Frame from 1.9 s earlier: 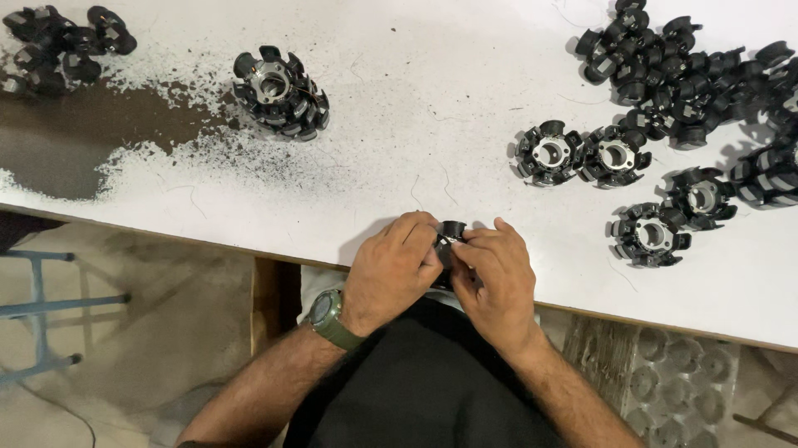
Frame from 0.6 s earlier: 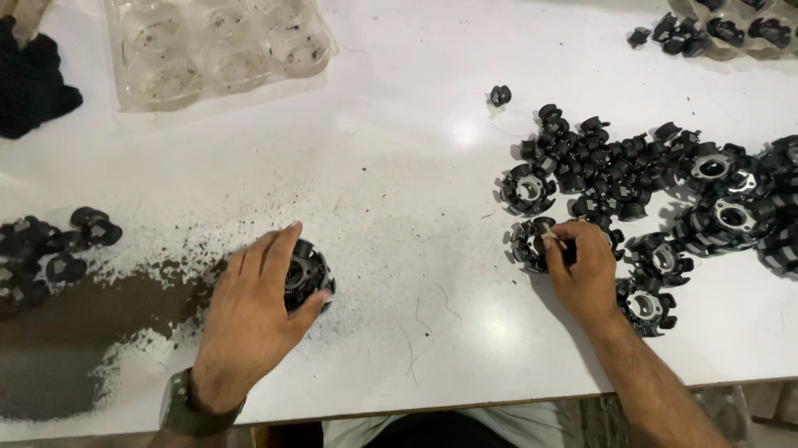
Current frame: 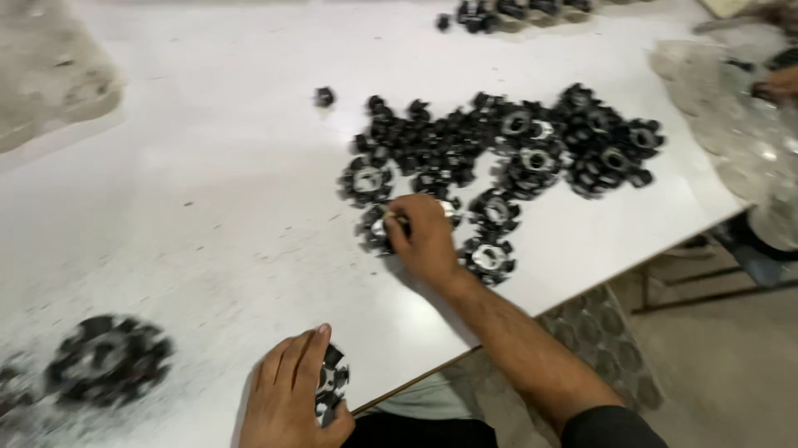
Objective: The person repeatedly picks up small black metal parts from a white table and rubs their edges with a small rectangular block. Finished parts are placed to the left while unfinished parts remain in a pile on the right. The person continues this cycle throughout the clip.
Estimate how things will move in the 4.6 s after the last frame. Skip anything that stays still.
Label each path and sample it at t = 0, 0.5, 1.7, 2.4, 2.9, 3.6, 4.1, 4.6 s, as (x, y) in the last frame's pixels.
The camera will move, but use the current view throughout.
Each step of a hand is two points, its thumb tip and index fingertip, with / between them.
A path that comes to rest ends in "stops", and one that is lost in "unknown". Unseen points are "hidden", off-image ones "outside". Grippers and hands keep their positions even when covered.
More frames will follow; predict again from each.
black stator core with metal hub: (317, 386) (285, 357) (318, 362) (316, 364) (319, 364) (322, 360) (318, 365) (318, 365)
small rectangular block tool: (398, 218) (381, 276) (352, 342) (352, 359) (350, 353) (355, 358) (369, 343) (360, 347)
left hand: (329, 402)/(313, 329) (282, 349)/(268, 318) (328, 364)/(311, 355) (316, 366)/(312, 355) (325, 361)/(318, 354) (323, 359)/(313, 358) (304, 366)/(288, 353) (308, 366)/(301, 355)
right hand: (389, 217)/(394, 208) (380, 282)/(382, 274) (348, 349)/(348, 336) (345, 361)/(344, 349) (345, 356)/(340, 345) (346, 358)/(341, 350) (361, 350)/(359, 339) (346, 346)/(344, 336)

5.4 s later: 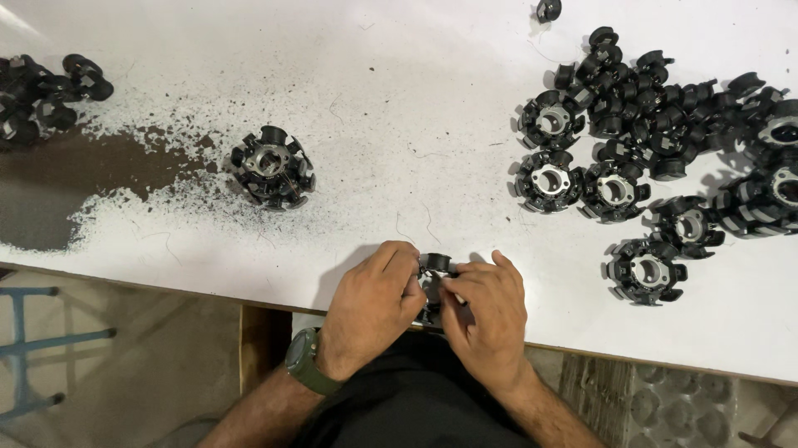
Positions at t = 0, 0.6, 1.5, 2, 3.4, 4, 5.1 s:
black stator core with metal hub: (429, 289) (432, 288) (549, 233) stops
black stator core with metal hub: (269, 163) (269, 163) (402, 260) (401, 262) (405, 270) stops
small rectangular block tool: (454, 286) (443, 273) (493, 289) hidden (437, 282) (436, 285) (449, 283)
left hand: (412, 280)/(411, 266) (410, 286)/(407, 271) (422, 294)/(402, 229) (365, 286)/(358, 265) (409, 278)/(407, 266) (407, 273)/(402, 272) (401, 270)/(396, 253)
right hand: (445, 292)/(449, 282) (449, 289)/(452, 281) (483, 290)/(493, 276) (435, 272)/(440, 257) (431, 283)/(432, 269) (429, 286)/(432, 273) (438, 279)/(443, 270)

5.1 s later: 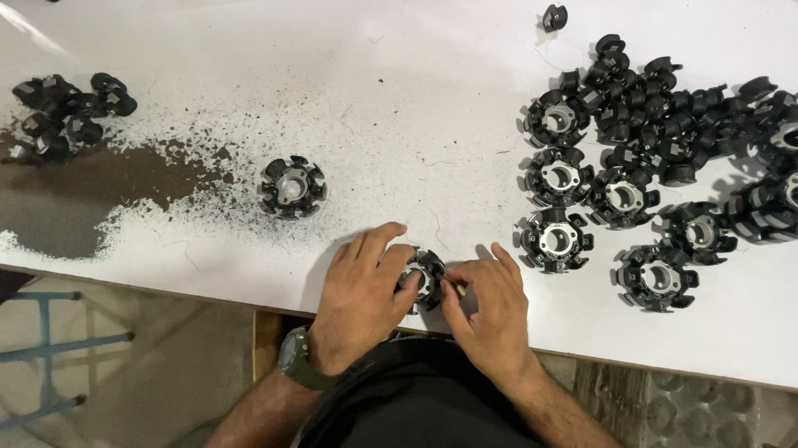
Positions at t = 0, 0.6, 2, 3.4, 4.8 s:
black stator core with metal hub: (415, 279) (417, 282) (418, 283) (455, 254) (501, 228)
black stator core with metal hub: (293, 187) (293, 187) (293, 187) (306, 186) (407, 277)
small rectangular block tool: (458, 289) (458, 280) hidden (462, 278) (441, 286)
left hand: (411, 276)/(405, 259) (413, 277)/(415, 264) (402, 277)/(396, 270) (343, 202)/(285, 153) (416, 275)/(409, 273)
right hand: (447, 284)/(452, 276) (447, 282)/(451, 272) (432, 286)/(434, 275) (452, 279)/(453, 269) (434, 288)/(435, 273)

